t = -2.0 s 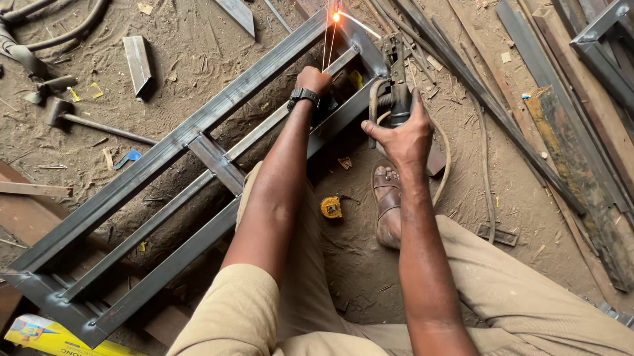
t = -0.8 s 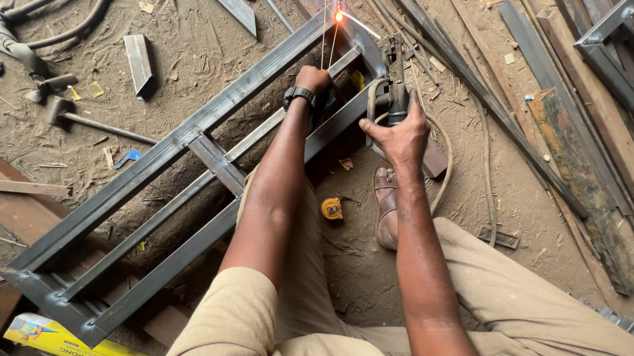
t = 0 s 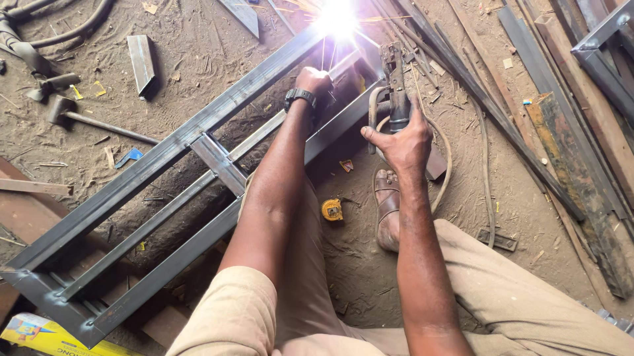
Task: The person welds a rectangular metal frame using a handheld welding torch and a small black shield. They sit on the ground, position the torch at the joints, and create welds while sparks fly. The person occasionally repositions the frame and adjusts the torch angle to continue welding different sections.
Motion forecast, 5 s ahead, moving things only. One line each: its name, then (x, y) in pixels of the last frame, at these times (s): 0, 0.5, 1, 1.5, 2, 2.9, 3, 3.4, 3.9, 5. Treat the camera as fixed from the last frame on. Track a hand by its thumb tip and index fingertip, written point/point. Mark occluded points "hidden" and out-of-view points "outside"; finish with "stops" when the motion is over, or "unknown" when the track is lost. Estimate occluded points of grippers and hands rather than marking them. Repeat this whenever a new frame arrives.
left hand: (325, 77)/(322, 83) (325, 79)/(323, 82) (319, 76)/(318, 78) (319, 73)/(315, 75) stops

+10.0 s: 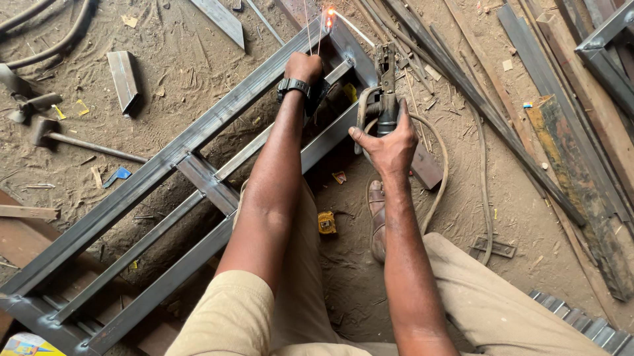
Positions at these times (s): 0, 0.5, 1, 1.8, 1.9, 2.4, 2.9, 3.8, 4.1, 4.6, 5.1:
welding torch (electrode holder): (387, 89) (386, 88) (387, 87) (402, 87) (407, 90) (431, 110) (487, 130) (452, 186) (370, 205) (212, 285) (198, 269)
small black welding shield: (315, 93) (315, 92) (315, 90) (313, 81) (308, 78) (307, 71) (267, 128) (195, 132) (161, 172) (89, 285) (151, 264)
thin metal filler rods: (314, 35) (312, 36) (309, 27) (292, 14) (275, 8) (242, 2) (186, 34) outside outside outside outside
left hand: (312, 61)/(310, 68) (312, 60)/(314, 67) (311, 57)/(309, 62) (303, 38)/(304, 45) (293, 35)/(296, 42) (287, 11)/(281, 24) (265, 62)/(226, 60) (112, 20)/(131, 37) (1, 63)/(80, 80) outside outside/(35, 268)
right hand: (350, 130)/(404, 100) (350, 131)/(400, 99) (351, 126)/(402, 96) (357, 123)/(406, 100) (366, 124)/(408, 102) (392, 129)/(421, 111) (424, 164)/(457, 139) (442, 210)/(439, 174) (366, 226)/(359, 194) (216, 324)/(198, 285) (187, 296)/(183, 281)

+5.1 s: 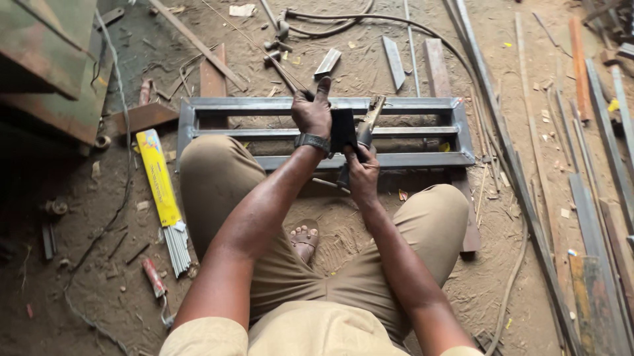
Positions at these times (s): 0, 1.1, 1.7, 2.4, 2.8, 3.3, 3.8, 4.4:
welding torch (electrode holder): (363, 140) (387, 140) (396, 143) (379, 136) (383, 128) (413, 150) (383, 152) (384, 151)
small black welding shield: (342, 130) (359, 141) (368, 139) (351, 143) (332, 137) (279, 110) (285, 104) (342, 130)
thin metal filler rods: (272, 61) (294, 101) (295, 88) (302, 119) (283, 116) (224, 99) (244, 99) (300, 111)
left hand: (327, 80)/(315, 97) (324, 129)/(317, 129) (301, 116)/(311, 125) (325, 136)/(329, 135) (311, 135)/(312, 137) (263, 122)/(264, 125) (277, 123)/(277, 122) (323, 143)/(325, 141)
right hand: (347, 148)/(346, 146) (373, 153)/(371, 152) (381, 151)/(381, 151) (365, 148)/(369, 147) (360, 152)/(383, 123) (413, 160)/(411, 155) (370, 183)/(399, 154) (370, 182)/(399, 152)

